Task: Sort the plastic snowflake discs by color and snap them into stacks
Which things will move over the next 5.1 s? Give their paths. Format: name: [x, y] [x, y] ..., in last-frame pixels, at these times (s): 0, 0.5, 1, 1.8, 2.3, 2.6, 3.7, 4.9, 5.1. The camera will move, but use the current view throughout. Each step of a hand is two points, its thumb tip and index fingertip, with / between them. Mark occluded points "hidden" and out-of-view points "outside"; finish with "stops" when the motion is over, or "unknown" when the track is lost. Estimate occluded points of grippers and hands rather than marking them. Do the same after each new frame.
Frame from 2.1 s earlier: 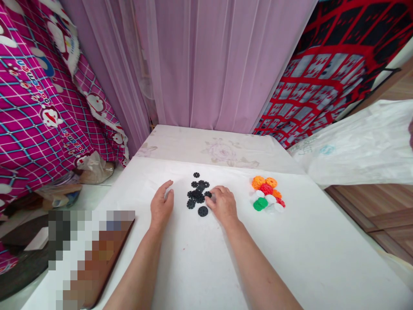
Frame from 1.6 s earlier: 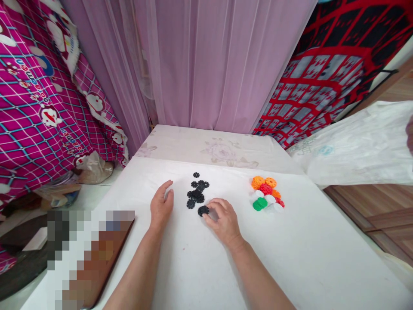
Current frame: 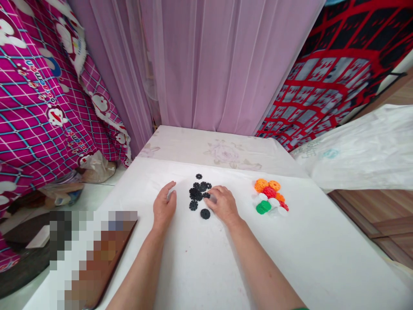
black snowflake disc: [206, 195] [208, 211] hidden hidden hidden hidden hidden hidden hidden
black snowflake disc: hidden hidden hidden hidden [211, 191] [215, 203] hidden hidden hidden
right hand: [207, 198]/[207, 194] [210, 215]/[210, 211] [207, 219]/[206, 206] [196, 196]/[195, 192] [210, 196]/[210, 190] [214, 207]/[215, 201] [210, 202]/[209, 194] [208, 220]/[208, 207] [205, 218]/[206, 211]

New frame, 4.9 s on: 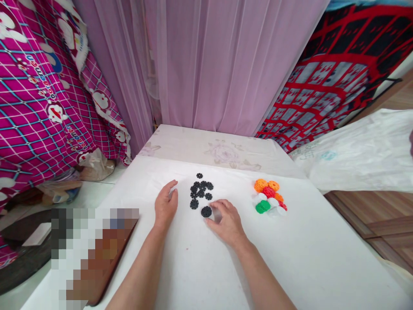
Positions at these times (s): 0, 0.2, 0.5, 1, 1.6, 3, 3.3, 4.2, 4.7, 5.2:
stack of black snowflake discs: [206, 212] [206, 211] [215, 207] [233, 200] stops
black snowflake disc: [208, 196] [208, 196] [208, 196] [208, 196] [208, 196] [208, 201] [202, 210] [203, 211] hidden hidden
black snowflake disc: hidden hidden hidden hidden hidden hidden hidden [208, 199] [203, 210] hidden
right hand: [209, 219]/[208, 206] [206, 217]/[206, 210] [214, 211]/[216, 208] [231, 202]/[234, 201] [231, 200]/[237, 198] [208, 203]/[208, 200] [203, 212]/[202, 207] [207, 203]/[206, 199] [205, 213]/[203, 208] [194, 209]/[196, 201]

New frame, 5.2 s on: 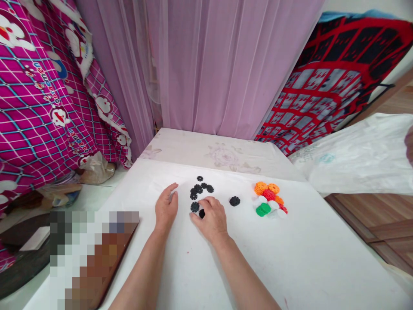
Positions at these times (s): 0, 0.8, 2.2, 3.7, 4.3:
black snowflake disc: [195, 207] [205, 212] hidden hidden hidden
black snowflake disc: hidden [195, 206] [207, 206] hidden hidden
right hand: [194, 212]/[197, 204] [208, 216]/[206, 211] [205, 209]/[206, 205] [201, 216]/[205, 210] [211, 206]/[207, 199]

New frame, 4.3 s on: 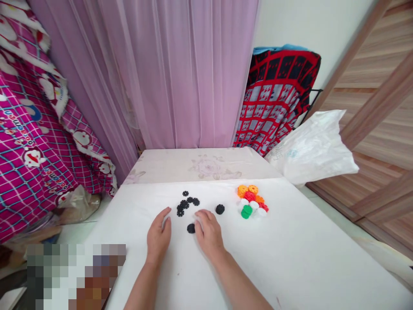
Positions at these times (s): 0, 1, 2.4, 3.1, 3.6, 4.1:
black snowflake disc: [196, 201] [202, 221] hidden hidden hidden hidden
black snowflake disc: hidden [195, 202] [196, 204] [193, 227] hidden hidden
left hand: [168, 218]/[170, 210] [168, 215]/[171, 207] [159, 214]/[163, 205] [161, 214]/[164, 205] stops
right hand: [199, 220]/[194, 214] [201, 224]/[201, 219] [196, 205]/[198, 202] [197, 233]/[195, 228] [205, 236]/[198, 236] [206, 233]/[199, 229]

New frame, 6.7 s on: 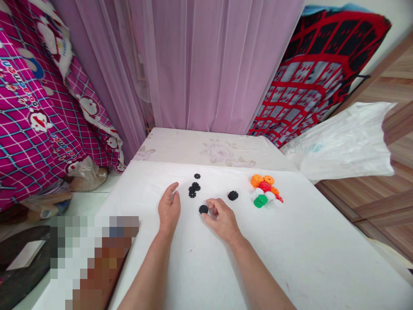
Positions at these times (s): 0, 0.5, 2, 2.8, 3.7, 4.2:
black snowflake disc: [197, 176] [197, 176] [204, 208] hidden hidden hidden
black snowflake disc: hidden hidden hidden [208, 193] [212, 194] [206, 207]
black snowflake disc: [192, 195] [192, 195] [192, 195] [201, 199] stops
right hand: [206, 214]/[205, 204] [205, 184]/[196, 174] [204, 212]/[202, 197] [203, 193]/[199, 190] [210, 196]/[211, 193] [208, 211]/[207, 205]

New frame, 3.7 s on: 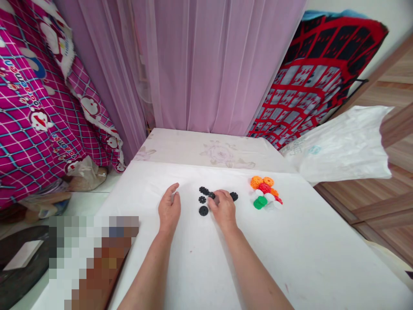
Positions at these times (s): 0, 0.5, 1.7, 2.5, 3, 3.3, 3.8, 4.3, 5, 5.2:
black snowflake disc: [212, 195] [206, 208] hidden hidden hidden hidden hidden hidden hidden hidden
black snowflake disc: [206, 191] [206, 191] [206, 192] [205, 208] hidden hidden hidden hidden hidden hidden
black snowflake disc: [202, 200] [202, 200] [202, 200] [202, 200] [201, 200] [201, 200] [202, 200] [205, 201] [211, 202] [208, 207]
right hand: [210, 198]/[211, 195] [208, 212]/[207, 206] [206, 196]/[204, 189] [206, 214]/[205, 209] [202, 198]/[203, 200] [199, 201]/[200, 200] [208, 199]/[200, 196] [209, 206]/[204, 200] [211, 208]/[211, 203] [209, 212]/[208, 206]

